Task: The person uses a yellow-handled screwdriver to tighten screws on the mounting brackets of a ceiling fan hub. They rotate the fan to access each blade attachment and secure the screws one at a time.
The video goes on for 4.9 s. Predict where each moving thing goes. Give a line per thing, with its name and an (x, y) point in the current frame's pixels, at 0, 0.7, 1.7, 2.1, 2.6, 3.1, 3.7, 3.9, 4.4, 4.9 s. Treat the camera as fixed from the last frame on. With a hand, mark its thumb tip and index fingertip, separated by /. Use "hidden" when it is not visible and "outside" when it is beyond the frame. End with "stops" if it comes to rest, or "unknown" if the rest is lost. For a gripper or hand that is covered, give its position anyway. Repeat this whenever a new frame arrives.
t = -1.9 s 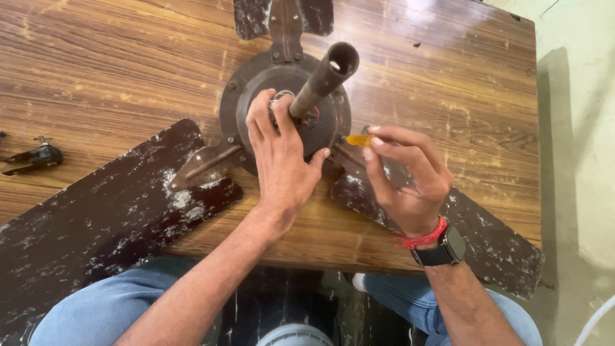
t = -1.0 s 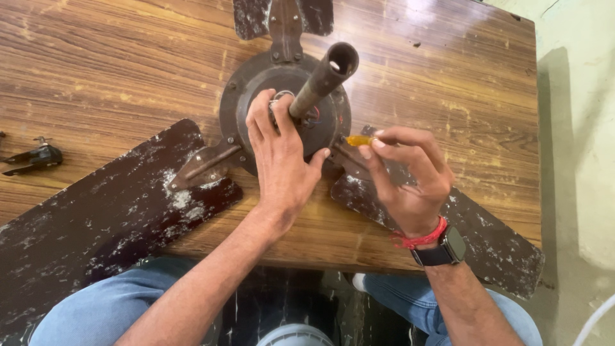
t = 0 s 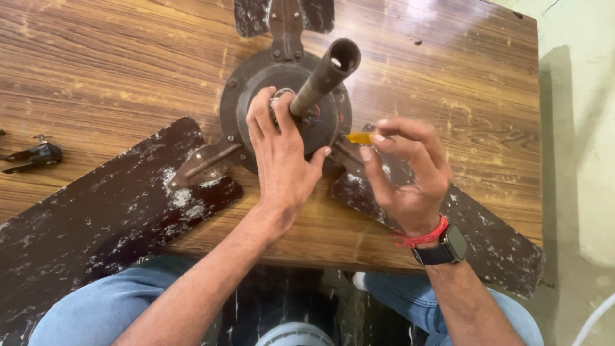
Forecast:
yellow-handled screwdriver: (360, 138) (360, 137) (362, 136) (355, 138) (357, 136) (362, 138) (404, 154) (386, 192) (363, 198) (375, 183)
brown three-blade ceiling fan: (286, 112) (287, 112) (286, 114) (286, 113) (285, 110) (286, 112) (285, 121) (286, 123) (276, 111) (300, 98)
left hand: (326, 148)/(292, 92) (326, 149)/(292, 93) (326, 149)/(293, 91) (325, 150)/(292, 93) (325, 147)/(293, 91) (326, 148)/(293, 90) (325, 174)/(292, 91) (326, 186)/(280, 83) (256, 197)/(212, 107) (236, 184)/(221, 106)
right hand: (368, 149)/(377, 146) (366, 147)/(377, 142) (372, 138)/(379, 128) (359, 146)/(364, 129) (357, 143)/(369, 131) (363, 141)/(377, 132) (402, 160)/(390, 144) (371, 194)/(375, 178) (352, 214)/(358, 193) (381, 202)/(370, 168)

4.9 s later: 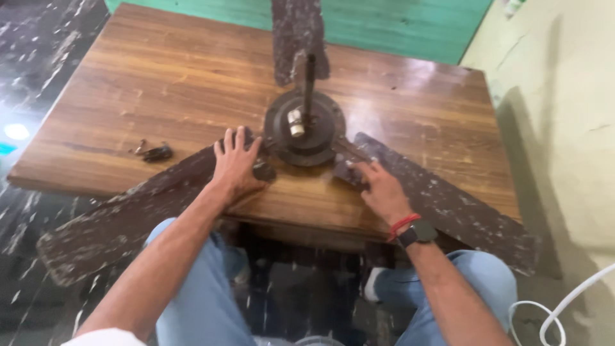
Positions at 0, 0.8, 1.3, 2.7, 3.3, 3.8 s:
yellow-handled screwdriver: (357, 177) (361, 176) (360, 177) (370, 171) (363, 177) (363, 180)
brown three-blade ceiling fan: (304, 128) (304, 127) (304, 128) (316, 127) stops
left hand: (266, 186)/(258, 137) (262, 187)/(260, 135) (278, 177)/(261, 132) (333, 23)/(327, 45) (342, 37)/(337, 59) (324, 55)/(323, 78)
right hand: (365, 192)/(352, 165) (370, 187)/(354, 167) (357, 194)/(354, 167) (365, 174)/(363, 160) (358, 183)/(358, 169) (357, 187)/(358, 175)

